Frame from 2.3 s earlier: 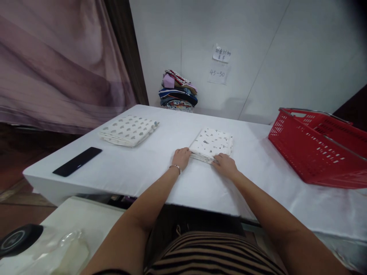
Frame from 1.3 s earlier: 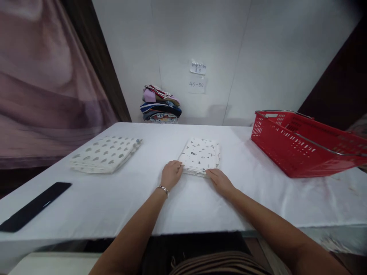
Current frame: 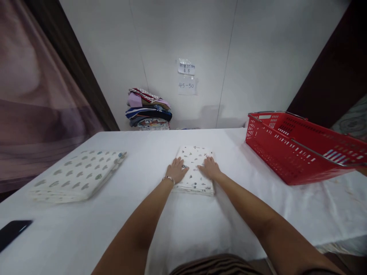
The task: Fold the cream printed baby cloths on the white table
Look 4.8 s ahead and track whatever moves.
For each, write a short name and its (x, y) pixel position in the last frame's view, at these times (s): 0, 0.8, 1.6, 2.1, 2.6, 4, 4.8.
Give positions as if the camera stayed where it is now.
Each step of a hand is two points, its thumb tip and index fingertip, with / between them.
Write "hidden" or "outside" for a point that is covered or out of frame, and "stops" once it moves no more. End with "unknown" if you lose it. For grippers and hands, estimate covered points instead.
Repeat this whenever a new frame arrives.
cream cloth with small scattered prints: (194, 169) (194, 169) (194, 169) (194, 169) (189, 168) (192, 176) (192, 176)
left hand: (188, 167)/(186, 160) (184, 151)/(179, 151) (185, 171)/(180, 161) (186, 178)/(180, 168) (172, 172)/(166, 167) (185, 162)/(179, 155) (186, 163)/(180, 156)
right hand: (198, 165)/(205, 158) (201, 156)/(208, 151) (192, 164)/(196, 155) (190, 179)/(193, 168) (205, 177)/(208, 167) (196, 188)/(195, 176) (191, 156)/(195, 149)

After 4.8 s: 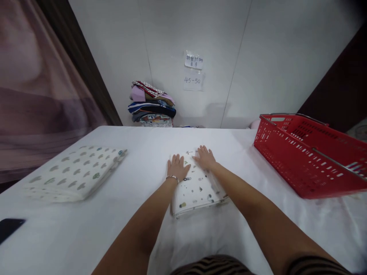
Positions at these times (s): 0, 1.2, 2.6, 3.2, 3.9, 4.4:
cream cloth with small scattered prints: (195, 182) (197, 180) (193, 178) (193, 178) (188, 179) (192, 179)
left hand: (189, 165)/(183, 157) (177, 181)/(169, 177) (177, 201)/(178, 191) (175, 188)/(169, 183) (167, 169)/(166, 161) (162, 185)/(160, 176)
right hand: (195, 158)/(199, 150) (220, 187)/(225, 175) (207, 212)/(202, 195) (206, 160)/(206, 152) (212, 170)/(214, 169) (215, 173)/(217, 170)

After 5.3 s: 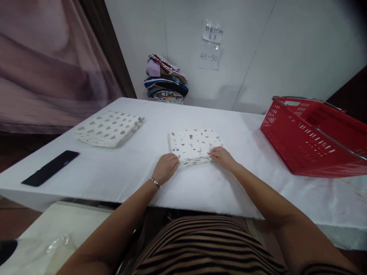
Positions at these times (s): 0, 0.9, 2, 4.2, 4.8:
cream cloth with small scattered prints: (196, 146) (196, 147) (195, 147) (211, 156) (211, 157)
left hand: (179, 163)/(181, 163) (176, 153)/(175, 156) (174, 143)/(173, 148) (195, 157)/(186, 153) (194, 152)/(187, 151)
right hand: (211, 156)/(207, 156) (211, 160)/(207, 154) (212, 151)/(211, 145) (221, 148)/(223, 144) (193, 152)/(188, 147)

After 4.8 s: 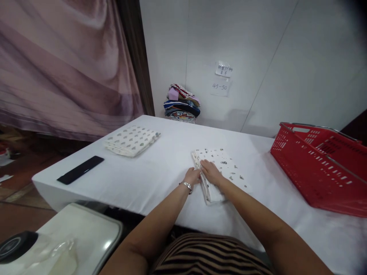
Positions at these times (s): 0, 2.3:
left hand: (203, 168)/(197, 167) (215, 160)/(210, 160)
right hand: (202, 168)/(198, 163) (209, 173)/(214, 158)

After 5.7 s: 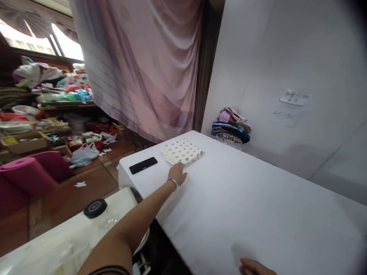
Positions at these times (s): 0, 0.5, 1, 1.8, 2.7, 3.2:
cream cloth with gray mushroom print: (182, 152) (181, 148) (227, 204) (249, 208) (257, 215) (255, 220)
left hand: (186, 174)/(186, 167) (186, 157)/(187, 154) (209, 239)/(221, 229) (207, 229)/(213, 216) (221, 201)/(224, 200) (230, 269)/(238, 265)

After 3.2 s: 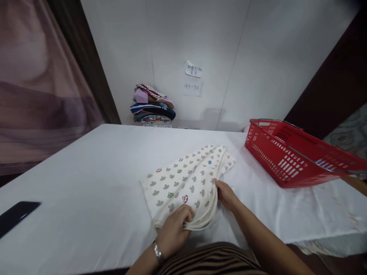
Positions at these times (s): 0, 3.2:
cream cloth with gray mushroom print: (189, 184) (185, 178)
left hand: (184, 234)/(188, 225) (175, 187)/(173, 183)
right hand: (214, 179)/(209, 182) (224, 179)/(220, 176)

